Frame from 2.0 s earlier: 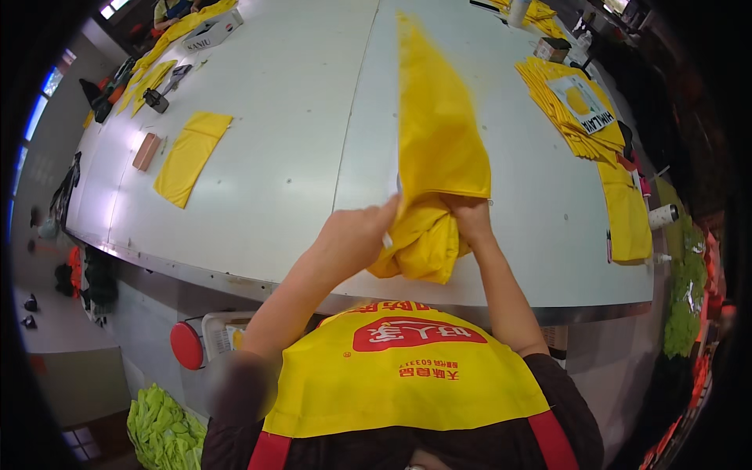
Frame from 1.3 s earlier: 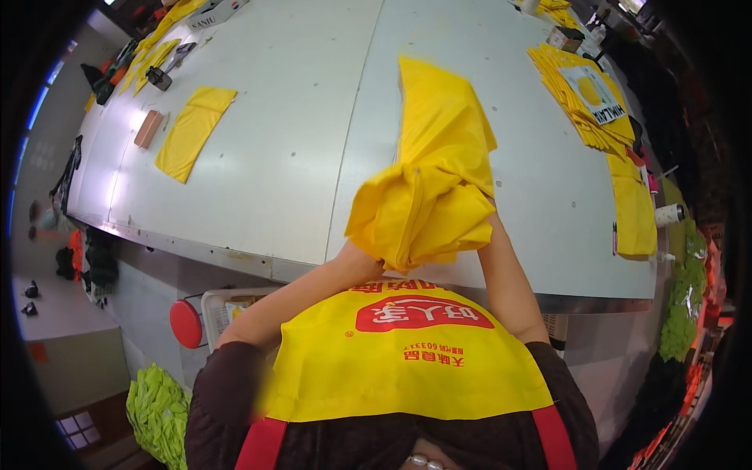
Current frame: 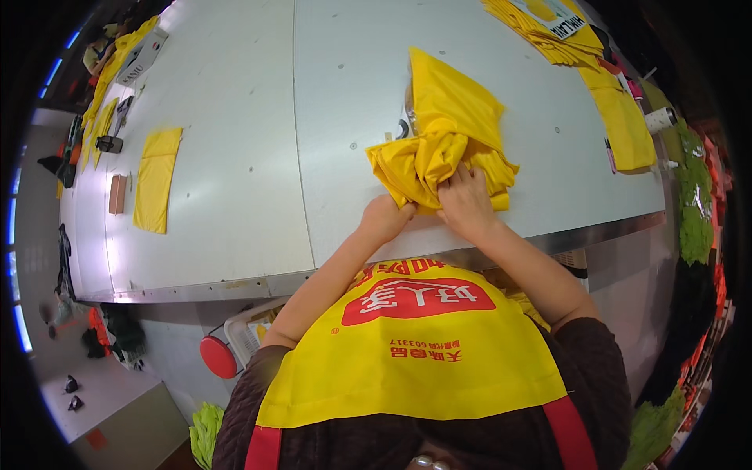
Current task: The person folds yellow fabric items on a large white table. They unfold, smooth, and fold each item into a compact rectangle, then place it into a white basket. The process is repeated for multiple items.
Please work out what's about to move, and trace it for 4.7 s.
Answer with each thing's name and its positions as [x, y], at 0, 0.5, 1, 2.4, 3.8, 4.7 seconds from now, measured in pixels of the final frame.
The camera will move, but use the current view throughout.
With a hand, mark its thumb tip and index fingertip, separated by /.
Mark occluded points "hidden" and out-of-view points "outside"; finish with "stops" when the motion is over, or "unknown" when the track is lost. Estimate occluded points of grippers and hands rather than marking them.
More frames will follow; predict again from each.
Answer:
yellow packaging pouch with printed label: [452, 103] [400, 105] [395, 99] [382, 107] [381, 113] [380, 116]
folded yellow raincoat: [435, 168] [422, 163] [447, 172] [455, 157] [441, 186] [411, 179]
left hand: [414, 205]/[408, 209] [409, 208]/[400, 205] [426, 136]/[420, 136] [410, 157]/[406, 152] [447, 137]/[445, 134] [364, 171]/[349, 144]
right hand: [439, 204]/[438, 176] [426, 188]/[414, 179] [410, 164]/[409, 142] [377, 142]/[374, 119] [470, 152]/[477, 141] [455, 147]/[455, 124]

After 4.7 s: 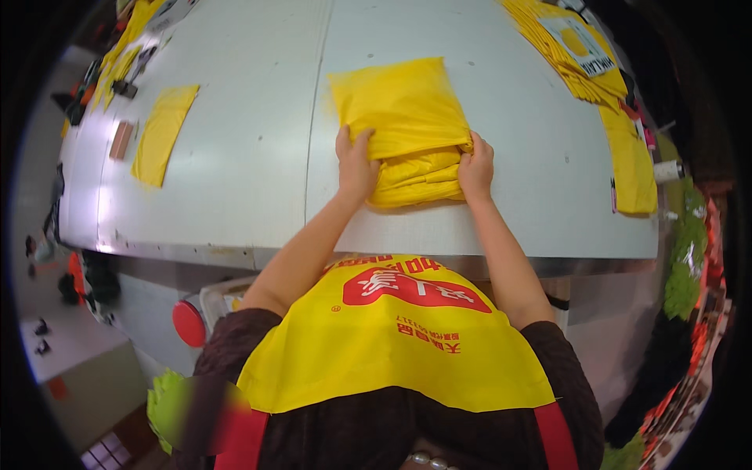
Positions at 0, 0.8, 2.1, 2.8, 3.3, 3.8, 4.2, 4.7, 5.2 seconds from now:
yellow packaging pouch with printed label: [399, 112] [387, 100] [387, 109] [382, 126] [374, 129] [379, 135] [366, 139] stops
folded yellow raincoat: [417, 179] [385, 163] [375, 166] [365, 186] [366, 191] [374, 192] hidden hidden hidden
left hand: [373, 162]/[364, 132] [368, 187]/[367, 177] [367, 191]/[368, 188] [373, 224]/[374, 221] [414, 229]/[413, 224] [418, 232]/[411, 232] [390, 220]/[393, 207] [397, 209]/[399, 201] [402, 201]/[402, 195]
right hand: [466, 156]/[470, 134] [408, 158]/[393, 144] [383, 158]/[366, 130] [356, 188]/[350, 180] [361, 184]/[355, 163] [418, 210]/[415, 203] [402, 197]/[399, 186] [409, 203]/[399, 200] [412, 184]/[413, 175]

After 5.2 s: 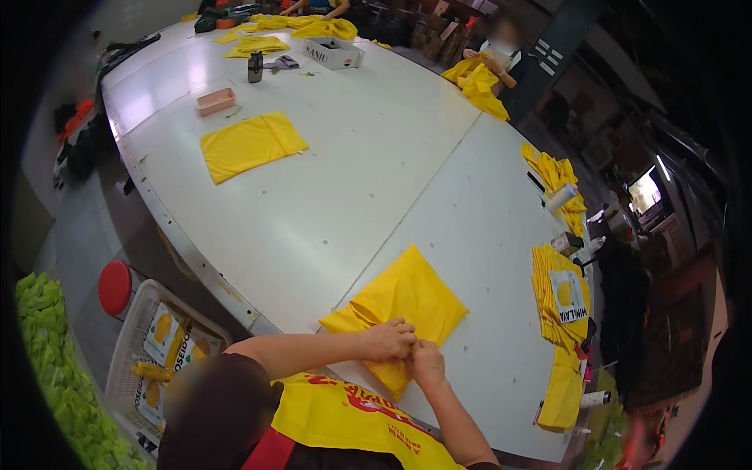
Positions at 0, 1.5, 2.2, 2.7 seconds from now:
yellow packaging pouch with printed label: [402, 305] [383, 318] [386, 328] [368, 346]
left hand: [399, 360]/[401, 356] [356, 318]/[352, 304] [359, 323]/[360, 318] [385, 361]/[381, 332]
right hand: [409, 351]/[413, 346] [407, 362]/[407, 367] [383, 390]/[393, 362] [432, 364]/[432, 351]

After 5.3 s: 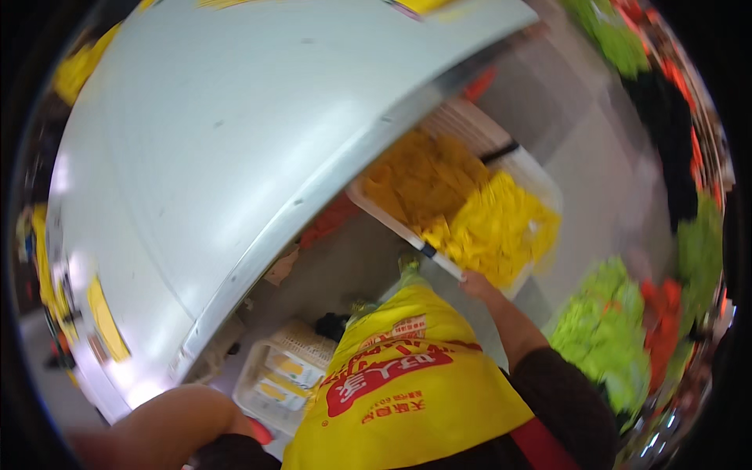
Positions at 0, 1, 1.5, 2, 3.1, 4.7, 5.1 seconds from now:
yellow hooded raincoat: [499, 229] [575, 191] [562, 197] [446, 245] outside [62, 212] [148, 188]
right hand: [458, 286]/[460, 280] [621, 218]/[615, 211] unknown

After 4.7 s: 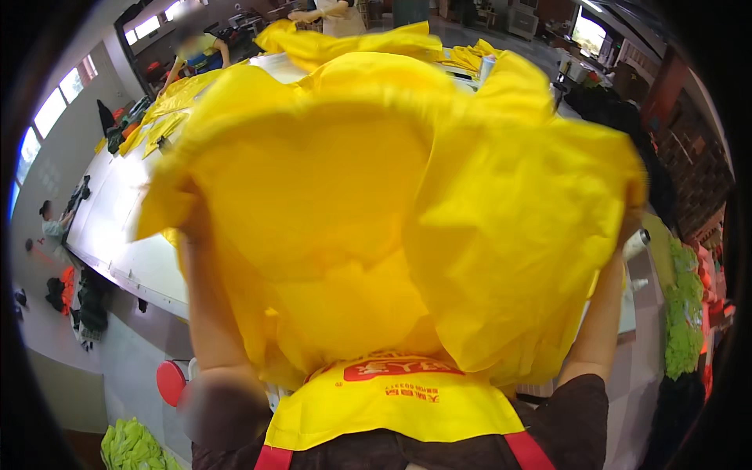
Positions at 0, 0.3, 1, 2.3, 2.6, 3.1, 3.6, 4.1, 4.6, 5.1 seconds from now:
yellow hooded raincoat: [388, 223] [396, 257] [384, 282] [374, 276] [373, 281] [375, 284] [379, 287] [384, 287] [395, 289] [405, 280]
left hand: [191, 171]/[189, 170] [323, 254]/[315, 234] [297, 262]/[296, 245] [359, 289]/[362, 276] [365, 300]/[367, 292] [348, 275]/[354, 287] [314, 260]/[317, 254] [365, 280]/[360, 262] [378, 341]/[394, 318] [375, 338]/[390, 322]
right hand: [626, 189]/[631, 177] [495, 234]/[498, 221] [511, 347]/[520, 346] [433, 254]/[418, 245] [395, 258]/[389, 245] [378, 290]/[380, 287] [444, 263]/[439, 260] [451, 262]/[460, 256] [470, 235]/[467, 231] [466, 227]/[463, 223]

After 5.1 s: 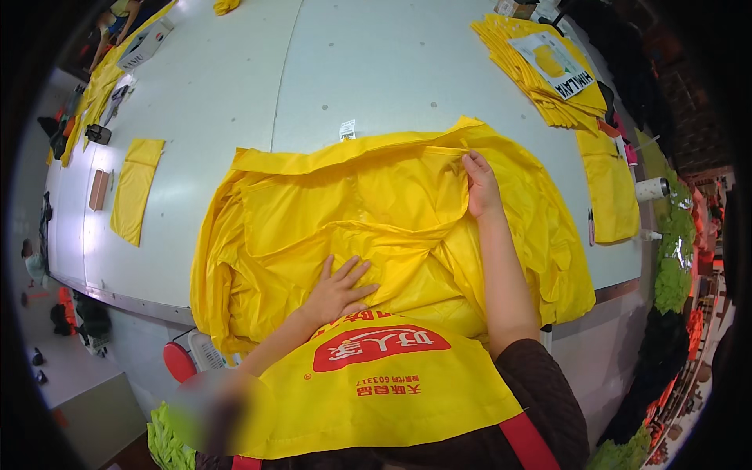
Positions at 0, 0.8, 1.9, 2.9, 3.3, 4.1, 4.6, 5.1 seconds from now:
yellow hooded raincoat: [388, 235] [332, 243] [357, 234] [358, 241] [352, 242] [358, 238] stops
left hand: [360, 307]/[375, 287] [254, 185]/[250, 187] [315, 235]/[315, 221] [367, 254]/[365, 234] [272, 217]/[262, 206] [365, 248]/[361, 219] [348, 238]/[347, 216] [356, 246]/[357, 227]
right hand: [465, 157]/[460, 151] [329, 176]/[318, 154] [418, 227]/[427, 210] [382, 225]/[383, 200] [373, 213]/[370, 186] [375, 215]/[373, 188] [394, 225]/[396, 214] [373, 244]/[367, 224]

